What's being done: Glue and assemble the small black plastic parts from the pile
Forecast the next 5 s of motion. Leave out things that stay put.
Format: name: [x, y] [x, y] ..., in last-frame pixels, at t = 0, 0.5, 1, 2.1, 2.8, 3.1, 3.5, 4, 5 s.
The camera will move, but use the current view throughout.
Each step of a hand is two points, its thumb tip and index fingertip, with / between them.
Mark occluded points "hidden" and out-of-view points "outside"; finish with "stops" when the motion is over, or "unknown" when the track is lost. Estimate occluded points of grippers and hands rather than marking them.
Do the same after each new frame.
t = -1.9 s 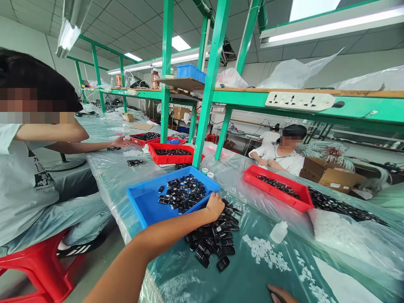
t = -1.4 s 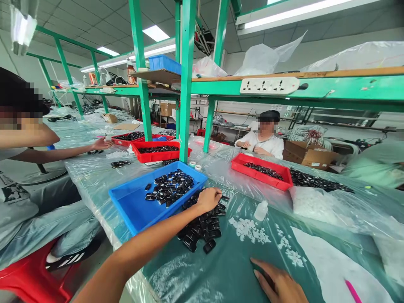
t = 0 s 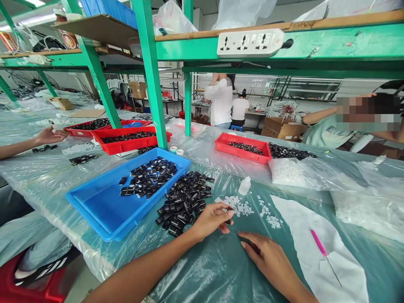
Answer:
small black plastic shell: [229, 214] [230, 213] [216, 205] [211, 182] hidden hidden hidden hidden hidden
small black plastic shell: hidden hidden hidden hidden [227, 205] [229, 207] [224, 214] [221, 199] [221, 199]
left hand: [236, 212]/[234, 213] [229, 203]/[233, 211] [221, 207]/[222, 200] [213, 185]/[211, 181] [227, 202]/[232, 200] [228, 204]/[234, 203] [230, 201]/[223, 209] [219, 193]/[215, 198] [226, 203]/[219, 202]

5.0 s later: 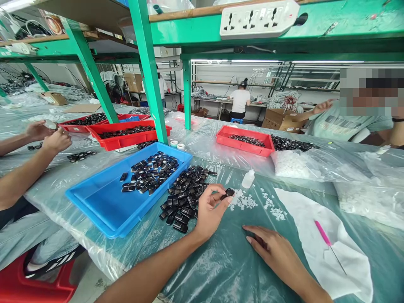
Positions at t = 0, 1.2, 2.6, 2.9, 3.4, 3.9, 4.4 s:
small black plastic shell: hidden hidden [221, 185] [219, 184] [239, 218] [246, 220] [246, 218]
left hand: [232, 198]/[225, 196] [202, 189]/[204, 187] [221, 184]/[225, 183] [225, 189]/[226, 185] [242, 224]/[245, 216] [248, 224]/[252, 211] [250, 225]/[254, 210]
right hand: [251, 237]/[242, 227] [252, 239]/[243, 226] [252, 239]/[243, 229] [251, 238]/[243, 228] [254, 232]/[250, 215] [252, 234]/[249, 220] [250, 229]/[241, 223]

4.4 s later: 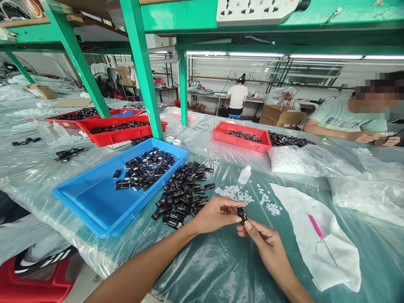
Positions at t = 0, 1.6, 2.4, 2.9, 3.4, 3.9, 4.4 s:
translucent glue bottle: [245, 175] [244, 175] [280, 217] [271, 224] [272, 230] stops
small black plastic shell: [242, 215] [241, 228] [243, 225] [240, 222] stops
left hand: [245, 221]/[249, 206] [247, 238]/[250, 233] [250, 237]/[250, 228] [248, 231]/[248, 223] [247, 232]/[248, 226] stops
right hand: [246, 225]/[237, 219] [244, 177]/[246, 175] [288, 216]/[281, 219] [274, 218]/[273, 232] [272, 227]/[268, 224] stops

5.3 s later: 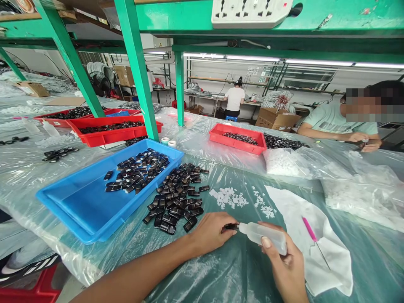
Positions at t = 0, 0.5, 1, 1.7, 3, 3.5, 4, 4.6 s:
left hand: [236, 232]/[240, 230] [239, 235]/[238, 230] stops
right hand: [262, 236]/[261, 227] [263, 235]/[260, 226] [263, 233]/[262, 225] [265, 233]/[264, 226] [271, 231]/[265, 225] [263, 236]/[263, 228] [262, 238]/[262, 230] [260, 241]/[261, 231]

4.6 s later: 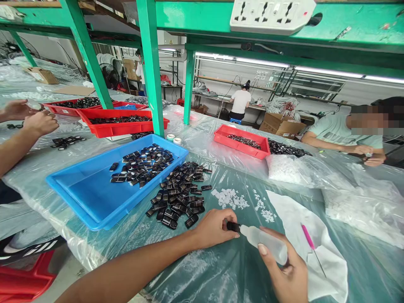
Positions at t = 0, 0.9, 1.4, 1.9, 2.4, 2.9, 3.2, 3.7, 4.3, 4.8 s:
translucent glue bottle: [264, 242] [267, 243] [270, 236] [266, 241] [271, 238] [269, 236] [266, 241] [266, 242] [276, 228] [266, 225]
left hand: [240, 238]/[237, 227] [240, 234]/[241, 230] [241, 237]/[238, 228] [242, 240]/[237, 230] [243, 239]/[237, 227] [244, 240]/[237, 228] [243, 241]/[236, 229] [242, 240]/[237, 228] [241, 237]/[241, 228] [239, 237]/[243, 236]
right hand: [262, 242]/[263, 233] [265, 241]/[265, 234] [275, 234]/[264, 228] [266, 239]/[265, 232] [276, 236]/[268, 229] [273, 235]/[265, 228] [265, 240]/[264, 232] [265, 241]/[264, 233] [276, 232]/[270, 219] [260, 227]/[265, 220]

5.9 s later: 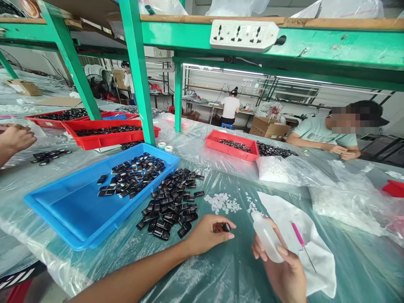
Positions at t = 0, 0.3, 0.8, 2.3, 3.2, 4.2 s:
translucent glue bottle: [268, 237] [260, 237] [256, 237] [260, 229] stops
small black plastic shell: [226, 227] [227, 226] [227, 228] [229, 243] [230, 257] [227, 233]
left hand: [236, 237]/[236, 229] [234, 234]/[235, 229] [233, 236]/[236, 229] [239, 260]/[233, 252] [241, 284]/[235, 264] [237, 247]/[234, 242]
right hand: [279, 239]/[262, 221] [271, 234]/[257, 230] [264, 232]/[250, 227] [256, 232]/[261, 224] [224, 199]/[221, 194] [237, 222]/[236, 212]

